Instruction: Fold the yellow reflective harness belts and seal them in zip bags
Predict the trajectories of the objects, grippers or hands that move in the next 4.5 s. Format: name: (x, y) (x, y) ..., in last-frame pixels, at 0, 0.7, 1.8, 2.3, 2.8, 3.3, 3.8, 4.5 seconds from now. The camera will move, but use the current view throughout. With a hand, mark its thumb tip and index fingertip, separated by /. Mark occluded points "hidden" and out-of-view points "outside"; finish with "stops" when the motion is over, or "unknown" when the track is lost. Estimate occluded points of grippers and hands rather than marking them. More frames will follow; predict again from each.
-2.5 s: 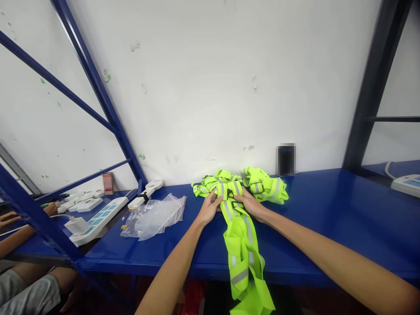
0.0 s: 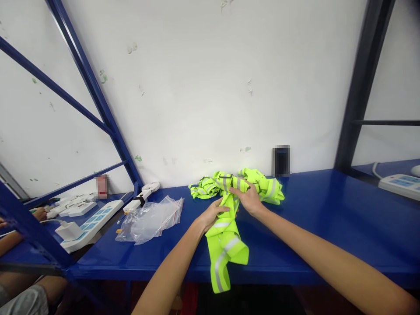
yellow reflective harness belt: (228, 214) (221, 208) (222, 213) (224, 205) (219, 212) (223, 224) (225, 231) (227, 229)
left hand: (232, 210)/(234, 201) (218, 209)/(218, 214) (224, 204)/(228, 209) (228, 219)/(231, 203) (222, 208)/(224, 205) (205, 250)/(215, 242) (227, 279)/(233, 230) (224, 224)/(226, 225)
right hand: (229, 188)/(230, 180) (229, 193)/(225, 183) (224, 205)/(221, 194) (228, 195)/(230, 185) (240, 201)/(222, 193) (233, 220)/(219, 217) (231, 220)/(220, 212) (232, 224)/(228, 238)

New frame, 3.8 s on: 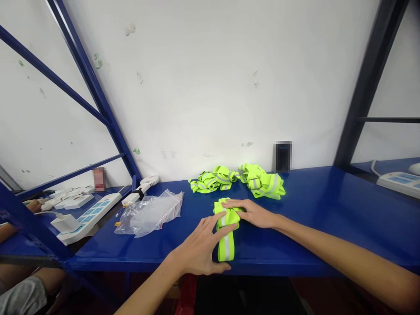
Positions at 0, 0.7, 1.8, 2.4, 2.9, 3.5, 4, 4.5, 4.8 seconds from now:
yellow reflective harness belt: (226, 224) (229, 222) (226, 206) (223, 213) (226, 217) (224, 203) (225, 194) (228, 194) (224, 197)
clear zip bag: (153, 214) (153, 214) (153, 214) (153, 214) (153, 214) (158, 210) (189, 204) (198, 202) (198, 204)
left hand: (228, 271)/(235, 223) (226, 218)/(227, 218) (222, 195)/(220, 188) (225, 199)/(224, 199) (220, 200)/(221, 192) (183, 203)/(174, 182) (224, 213)/(218, 178) (228, 214)/(224, 178) (224, 216)/(222, 182)
right hand: (233, 213)/(221, 206) (234, 218)/(229, 231) (221, 202)/(219, 188) (221, 202)/(224, 205) (221, 218)/(218, 207) (219, 193)/(224, 191) (221, 176)/(222, 178) (225, 179)/(228, 184) (226, 208)/(223, 183)

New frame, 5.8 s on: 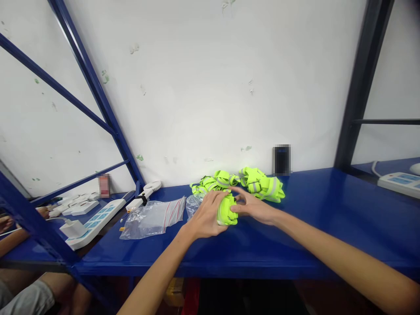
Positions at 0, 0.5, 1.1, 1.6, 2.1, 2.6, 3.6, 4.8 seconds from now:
yellow reflective harness belt: (226, 211) (222, 209) (217, 215) (214, 213) (214, 213) (215, 209) stops
clear zip bag: (202, 208) (215, 207) (219, 211) (216, 210) (216, 210) (216, 206) stops
left hand: (230, 224)/(232, 196) (235, 222)/(237, 196) (229, 196)/(231, 183) (224, 193)/(222, 195) (223, 192)/(222, 193) (221, 185)/(223, 189) (223, 186)/(224, 191) (225, 191)/(223, 190)
right hand: (231, 208)/(225, 194) (224, 208)/(219, 204) (226, 206)/(227, 209) (235, 208)/(235, 208) (240, 218)/(233, 211) (224, 195)/(225, 198) (226, 196)/(226, 199) (231, 200)/(232, 206)

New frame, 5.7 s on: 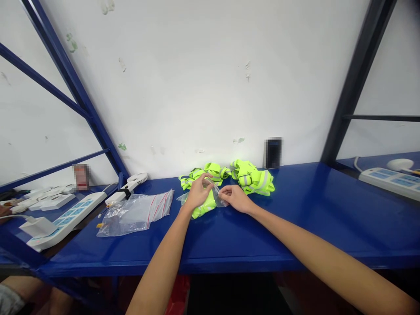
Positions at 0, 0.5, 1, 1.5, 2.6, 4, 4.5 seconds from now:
left hand: (213, 185)/(214, 178) (214, 185)/(217, 179) (215, 185)/(218, 177) (214, 185)/(218, 176) (211, 179)/(211, 184) (211, 179)/(213, 184) (207, 177)/(208, 182)

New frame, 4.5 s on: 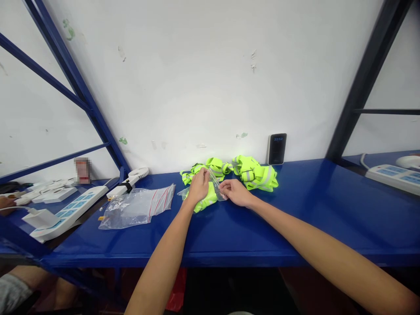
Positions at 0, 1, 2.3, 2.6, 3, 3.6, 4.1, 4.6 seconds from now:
yellow reflective harness belt: (205, 198) (205, 195) (208, 184) (177, 167) (170, 173) stops
clear zip bag: (207, 194) (206, 191) (208, 182) (180, 167) (173, 173) stops
yellow reflective harness belt: (198, 171) (198, 171) (198, 171) (198, 171) (198, 171) (195, 178) (209, 190) (227, 196)
left hand: (208, 172)/(209, 177) (205, 168)/(207, 172) (201, 173)/(203, 171) (185, 174)/(186, 173) (196, 182)/(195, 179) (187, 177)/(190, 175) (197, 175)/(201, 177) (209, 187)/(210, 177)
right hand: (222, 192)/(220, 192) (219, 185)/(215, 186) (216, 171)/(211, 171) (189, 156)/(188, 158) (207, 167)/(209, 159) (210, 182)/(202, 181) (217, 194)/(216, 184) (233, 170)/(230, 166)

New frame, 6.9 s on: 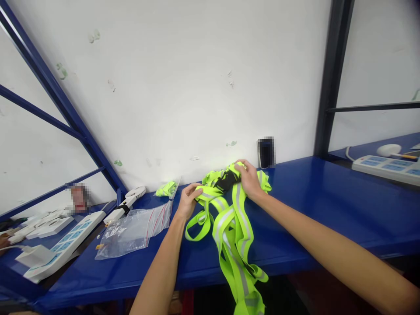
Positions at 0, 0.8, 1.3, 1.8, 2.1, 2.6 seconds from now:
yellow reflective harness belt: (228, 220) (224, 231) (225, 230) (229, 230) stops
left hand: (204, 191)/(204, 188) (191, 184)/(191, 185) (212, 196)/(215, 190) (209, 195)/(207, 188) (207, 201)/(212, 190) (212, 193)/(204, 177)
right hand: (235, 166)/(235, 167) (217, 190)/(215, 187) (223, 179)/(221, 179) (222, 178)/(221, 181) (228, 169)/(229, 164) (224, 176)/(226, 171)

